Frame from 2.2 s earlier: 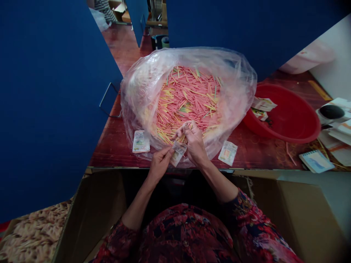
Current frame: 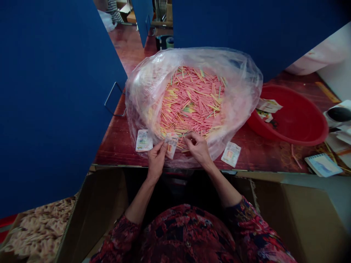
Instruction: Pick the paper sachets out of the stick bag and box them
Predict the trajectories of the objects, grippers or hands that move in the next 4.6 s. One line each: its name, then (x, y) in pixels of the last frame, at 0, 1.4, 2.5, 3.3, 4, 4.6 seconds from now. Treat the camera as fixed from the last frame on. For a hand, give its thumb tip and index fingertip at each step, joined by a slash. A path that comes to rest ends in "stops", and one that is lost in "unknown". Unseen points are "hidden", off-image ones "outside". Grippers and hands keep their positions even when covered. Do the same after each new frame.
small printed sachet: (171, 145) (183, 145) (234, 151) stops
small printed sachet: hidden hidden (145, 140) (135, 139) (157, 158) (150, 153)
left hand: (167, 143)/(169, 141) (177, 142)/(178, 143) (142, 140)/(137, 140) (135, 145)/(135, 146) (155, 153)/(156, 157) (147, 152)/(150, 158)
right hand: (184, 138)/(185, 141) (184, 138)/(185, 137) (209, 140)/(208, 135) (158, 150)/(157, 150) (159, 150)/(163, 157) (168, 136)/(168, 134)

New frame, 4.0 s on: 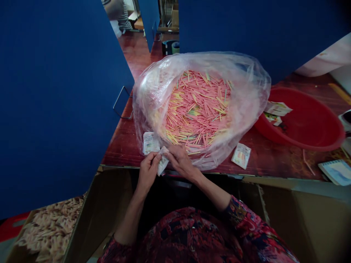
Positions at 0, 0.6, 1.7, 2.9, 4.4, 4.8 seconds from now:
small printed sachet: (162, 161) (155, 155) (177, 133) (162, 142) (181, 156) (180, 158)
bunch of pink and yellow sticks: hidden hidden hidden (187, 141) (193, 134) (190, 140)
left hand: (161, 156)/(162, 159) (153, 155)/(156, 161) (174, 130)/(178, 133) (162, 140)/(166, 141) (179, 151)/(180, 148) (178, 151)/(180, 150)
right hand: (164, 152)/(168, 160) (173, 139)/(173, 137) (173, 145)/(177, 145) (184, 146)/(183, 144) (198, 122)/(196, 126) (193, 128)/(191, 133)

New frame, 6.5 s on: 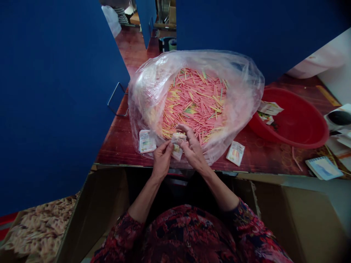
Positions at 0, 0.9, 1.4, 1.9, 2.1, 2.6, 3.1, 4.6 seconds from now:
small printed sachet: (178, 148) (178, 145) (180, 145) (191, 152) (226, 150) (241, 153) stops
small printed sachet: hidden hidden hidden hidden hidden (145, 140) (139, 138) (176, 123)
left hand: (173, 144)/(175, 140) (175, 141)/(174, 138) (181, 148)/(177, 139) (188, 153)/(187, 158) (161, 144)/(162, 144) (144, 141)/(138, 142) (141, 141)/(140, 140) (174, 120)/(175, 119)
right hand: (177, 140)/(177, 128) (182, 138)/(184, 140) (183, 137)/(185, 140) (188, 142)/(189, 143) (231, 141)/(230, 140) (218, 139)/(217, 137) (178, 142)/(177, 136) (173, 136)/(170, 137)

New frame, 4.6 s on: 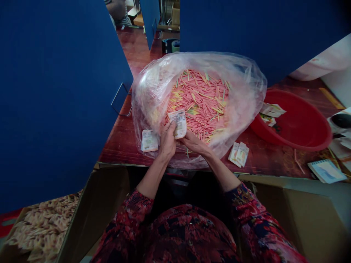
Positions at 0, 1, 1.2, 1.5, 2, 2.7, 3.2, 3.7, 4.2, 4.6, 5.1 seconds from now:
small printed sachet: (178, 123) (166, 138) (167, 138) (168, 145) (172, 136) (171, 140) (179, 153) (178, 152) (179, 150) (176, 149) (176, 148)
bunch of pink and yellow sticks: hidden (185, 133) (188, 128) (184, 132) (180, 137) (180, 138) (188, 133) (184, 139) (181, 141) (177, 143) hidden
left hand: (176, 120)/(178, 120) (164, 134)/(164, 133) (166, 135)/(165, 133) (171, 141)/(169, 139) (173, 133)/(175, 132) (170, 137)/(171, 140) (179, 147)/(182, 150) (177, 146)/(181, 149) (178, 145)/(181, 146) (177, 144)/(179, 143) (174, 143)/(176, 139)
right hand: (175, 136)/(173, 138) (185, 129)/(183, 126) (186, 126)/(187, 120) (181, 128)/(183, 120) (174, 139)/(171, 128) (180, 137)/(176, 137) (192, 120)/(191, 122) (187, 129)/(186, 129) (184, 134)/(180, 134) (180, 135)/(176, 129) (182, 133)/(182, 135)

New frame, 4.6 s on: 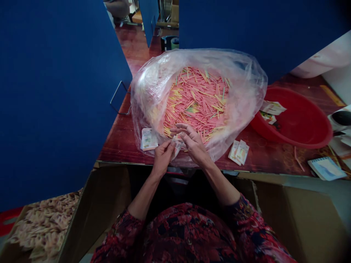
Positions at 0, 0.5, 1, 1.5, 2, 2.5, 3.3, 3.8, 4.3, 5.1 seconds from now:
small printed sachet: (175, 147) (175, 146) (173, 141) (177, 142) (200, 147) (237, 151) (245, 151) stops
small printed sachet: hidden hidden hidden hidden hidden (149, 138) (139, 134) (147, 134) (169, 139) (168, 140)
left hand: (176, 142)/(179, 141) (174, 141)/(175, 138) (172, 138)/(172, 135) (167, 135)/(170, 136) (197, 152)/(194, 153) (149, 139)/(143, 136) (139, 136)/(137, 136) (151, 137)/(149, 137) (168, 140)/(167, 140) (168, 140)/(166, 140)
right hand: (180, 133)/(176, 127) (181, 131)/(182, 133) (180, 134)/(183, 136) (181, 136)/(184, 140) (190, 143)/(192, 145) (246, 140)/(246, 143) (200, 138)/(200, 137) (190, 138)/(194, 133) (196, 134)/(196, 133) (192, 122)/(189, 123)

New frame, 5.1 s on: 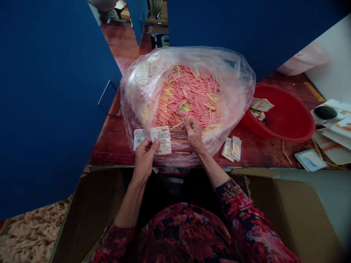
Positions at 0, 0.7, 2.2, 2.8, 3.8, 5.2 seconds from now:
small printed sachet: (161, 140) (162, 139) (168, 146) (169, 148) (174, 151) (170, 143)
bunch of pink and yellow sticks: (184, 126) (176, 129) (177, 135) (183, 140) (180, 133) hidden
left hand: (160, 141)/(159, 141) (163, 141)/(160, 138) (167, 142)/(166, 141) (165, 144)/(167, 145) (170, 145)/(172, 144) (165, 139)/(164, 135)
right hand: (184, 121)/(182, 122) (178, 127)/(176, 128) (168, 137)/(174, 141) (178, 127)/(184, 132) (184, 119)/(184, 125) (177, 135)/(179, 134)

